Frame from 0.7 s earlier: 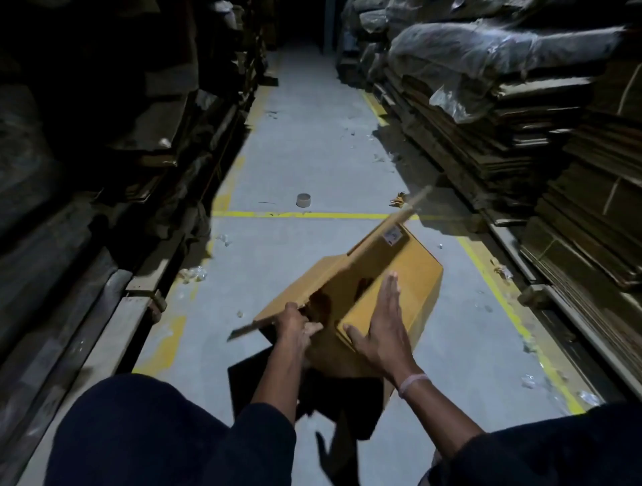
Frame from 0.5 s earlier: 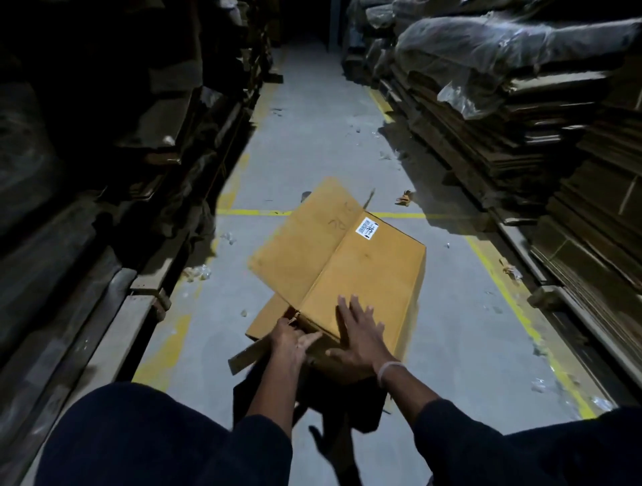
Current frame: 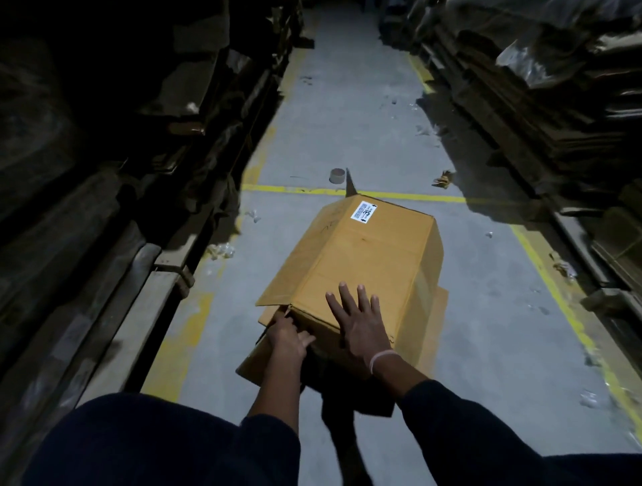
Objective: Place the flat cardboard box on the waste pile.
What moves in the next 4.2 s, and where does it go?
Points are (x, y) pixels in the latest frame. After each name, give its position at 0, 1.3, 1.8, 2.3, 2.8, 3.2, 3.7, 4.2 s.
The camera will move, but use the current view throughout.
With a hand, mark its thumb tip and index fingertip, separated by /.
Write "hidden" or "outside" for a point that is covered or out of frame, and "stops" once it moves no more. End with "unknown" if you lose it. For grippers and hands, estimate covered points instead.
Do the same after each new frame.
brown cardboard box with labels: (353, 281) (382, 270) (377, 268) (383, 270) (383, 266) (407, 277) (390, 284) (386, 284)
left hand: (284, 314)/(291, 318) (383, 288)/(377, 267) (408, 322)/(402, 287) (416, 315)/(413, 289) (408, 313)/(416, 286) (415, 306)/(423, 284) (387, 356)/(399, 335) (365, 370)/(385, 343)
right hand: (345, 328)/(333, 290) (396, 359)/(414, 352) (423, 322)/(434, 287) (415, 304)/(434, 275) (437, 308)/(440, 296) (455, 332)/(452, 336) (413, 364)/(426, 353) (400, 373)/(405, 380)

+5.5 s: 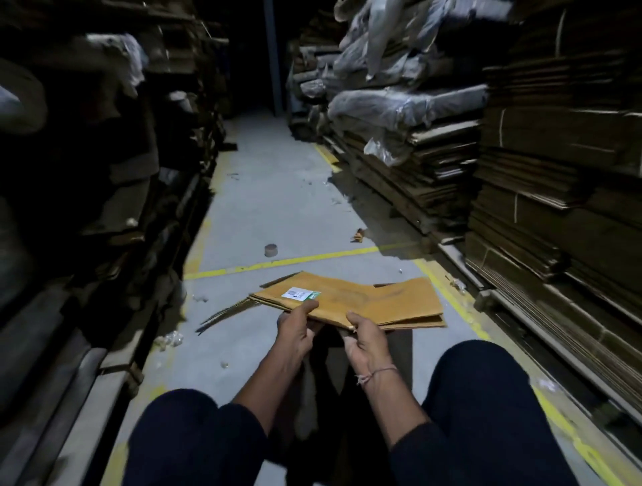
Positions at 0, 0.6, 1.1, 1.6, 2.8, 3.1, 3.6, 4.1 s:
brown cardboard box with labels: (336, 298) (314, 215) (290, 161) outside outside outside outside outside
left hand: (323, 305)/(312, 302) (298, 241)/(292, 242) (272, 185)/(269, 187) outside outside outside outside outside
right hand: (342, 316)/(345, 306) (323, 244)/(321, 242) (298, 186)/(296, 184) outside outside outside outside outside

